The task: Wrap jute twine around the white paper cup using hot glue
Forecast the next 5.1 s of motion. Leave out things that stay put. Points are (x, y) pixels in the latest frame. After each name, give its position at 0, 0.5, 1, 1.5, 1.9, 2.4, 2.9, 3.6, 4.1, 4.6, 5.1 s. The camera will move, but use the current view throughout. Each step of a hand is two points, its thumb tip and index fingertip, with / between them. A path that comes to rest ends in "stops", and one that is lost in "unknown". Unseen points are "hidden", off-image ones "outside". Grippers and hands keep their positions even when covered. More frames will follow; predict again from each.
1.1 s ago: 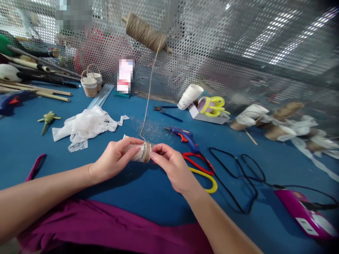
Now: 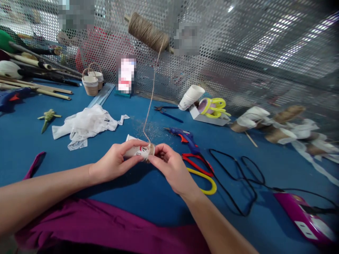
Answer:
white paper cup with red print: (140, 150) (140, 150) (140, 157) (139, 160) (139, 158) (137, 157) (135, 154) stops
blue hot glue gun: (184, 137) (184, 137) (184, 137) (184, 137) (185, 137) (193, 127) (187, 148) (181, 156) (179, 159) (180, 161) (180, 163)
jute twine strand: (150, 102) (150, 101) (141, 103) (145, 104) (145, 103) (142, 103) stops
left hand: (142, 156)/(147, 145) (141, 151)/(146, 137) (144, 160)/(150, 145) (144, 150)/(142, 152) (141, 147)/(138, 153) (140, 147)/(136, 152) (139, 143)/(134, 148) (136, 143)/(131, 144) (136, 143)/(133, 144) (137, 143)/(134, 144) (137, 144)/(135, 145)
right hand: (148, 155)/(152, 156) (152, 149)/(155, 153) (157, 145)/(141, 149) (152, 151)/(136, 151) (190, 135)/(190, 137) (190, 135)/(191, 134) (172, 156)/(175, 161) (166, 164)/(182, 178) (166, 164)/(165, 169) (166, 167)/(168, 172) (168, 166)/(165, 169)

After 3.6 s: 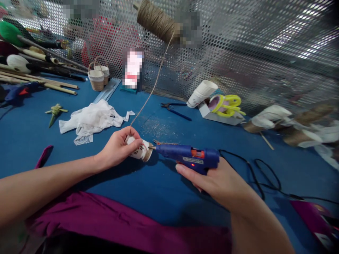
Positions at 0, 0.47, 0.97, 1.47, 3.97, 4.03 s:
blue hot glue gun: (191, 157) (189, 159) (189, 161) (189, 164) hidden hidden
right hand: (174, 164)/(192, 180) (174, 165)/(172, 170) (174, 167)/(176, 172) (176, 166)/(173, 169) unknown

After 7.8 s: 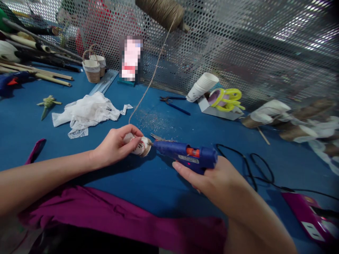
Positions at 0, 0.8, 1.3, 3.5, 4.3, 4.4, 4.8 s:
white paper cup with red print: (139, 145) (139, 145) (140, 146) (139, 137) (147, 158) (148, 161) (145, 154)
blue hot glue gun: hidden hidden hidden (201, 121) (189, 126) stops
jute twine strand: (149, 86) (149, 87) (149, 87) (153, 77) (158, 85) (158, 87) (160, 95)
left hand: (140, 139)/(140, 139) (140, 139)/(140, 139) (140, 141)/(141, 141) (139, 137)/(140, 120) (146, 161)/(152, 122) (147, 164)/(154, 124) (147, 151)/(149, 117)

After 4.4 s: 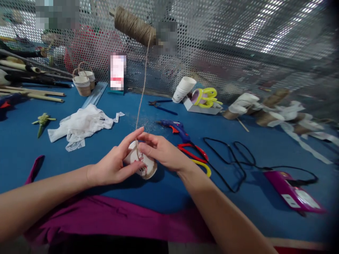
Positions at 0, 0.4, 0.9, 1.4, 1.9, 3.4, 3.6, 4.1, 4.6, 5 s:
white paper cup with red print: (142, 161) (139, 155) (139, 154) (139, 153) (140, 154) (138, 153) (138, 151) (137, 146) stops
jute twine strand: (142, 97) (144, 103) (146, 103) (147, 102) (146, 102) stops
left hand: (142, 164)/(143, 128) (141, 152)/(139, 122) (141, 154)/(140, 126) (141, 153)/(141, 127) (141, 155)/(142, 129) (139, 153)/(139, 129) (139, 155)/(141, 130) (139, 153)/(140, 128) (137, 147)/(143, 137) (138, 149)/(144, 138)
right hand: (135, 145)/(128, 141) (151, 136)/(152, 134) (155, 135)/(157, 133) (158, 134)/(159, 134) (153, 135)/(155, 135) (145, 143)/(146, 145) (149, 135)/(150, 142) (149, 143)/(152, 149) (144, 146)/(149, 147) (143, 146)/(150, 148)

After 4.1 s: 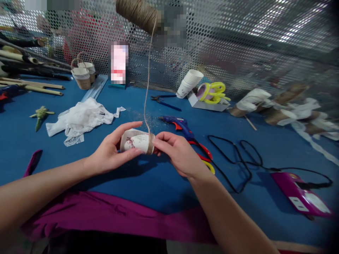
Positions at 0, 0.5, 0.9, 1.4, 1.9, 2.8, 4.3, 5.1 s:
white paper cup with red print: (138, 143) (136, 143) (136, 144) (136, 144) (139, 150) (140, 152) (135, 147) (134, 143)
jute twine strand: (146, 97) (146, 95) (145, 96) (145, 97) (146, 97) (141, 93) (140, 92) (139, 91)
spool of jute twine: (139, 14) (139, 14) (139, 14) (139, 14) (139, 14) (136, 6) (140, 14) (140, 14)
left hand: (140, 151)/(141, 124) (138, 144)/(144, 133) (138, 146)/(145, 134) (138, 145)/(145, 138) (140, 150)/(148, 141) (140, 150)/(147, 143) (138, 142)/(144, 138) (135, 138)/(141, 135)
right hand: (151, 140)/(153, 146) (145, 143)/(150, 144) (144, 143)/(151, 145) (141, 147)/(151, 152) (150, 135)/(144, 136) (144, 133)/(137, 134) (158, 114)/(154, 120) (160, 120)/(157, 125)

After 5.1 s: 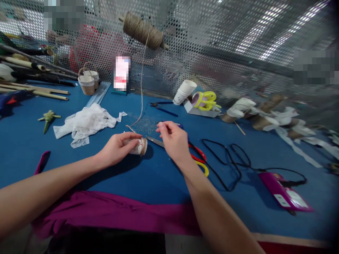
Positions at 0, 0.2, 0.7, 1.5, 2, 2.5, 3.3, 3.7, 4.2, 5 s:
white paper cup with red print: (136, 145) (136, 143) (135, 143) (131, 140) (131, 140) (130, 140) (130, 140) (131, 140) stops
blue hot glue gun: (177, 126) (177, 127) (180, 117) (163, 139) (163, 142) (163, 143) (162, 145) (164, 142) (164, 138) (167, 143)
left hand: (138, 141)/(142, 138) (138, 141)/(140, 139) (136, 138)/(136, 138) (132, 133)/(132, 135) (132, 132)/(132, 134) (133, 132)/(132, 135) (133, 133)/(132, 135) (133, 133)/(133, 136) (134, 137)/(134, 138) (134, 136)/(134, 137)
right hand: (160, 125)/(157, 130) (178, 129)/(179, 129) (176, 130)/(178, 124) (156, 148)/(162, 155) (159, 150)/(163, 157) (159, 151)/(167, 159) (158, 152)/(165, 160) (159, 149)/(164, 157) (160, 147)/(169, 157) (160, 151)/(170, 159)

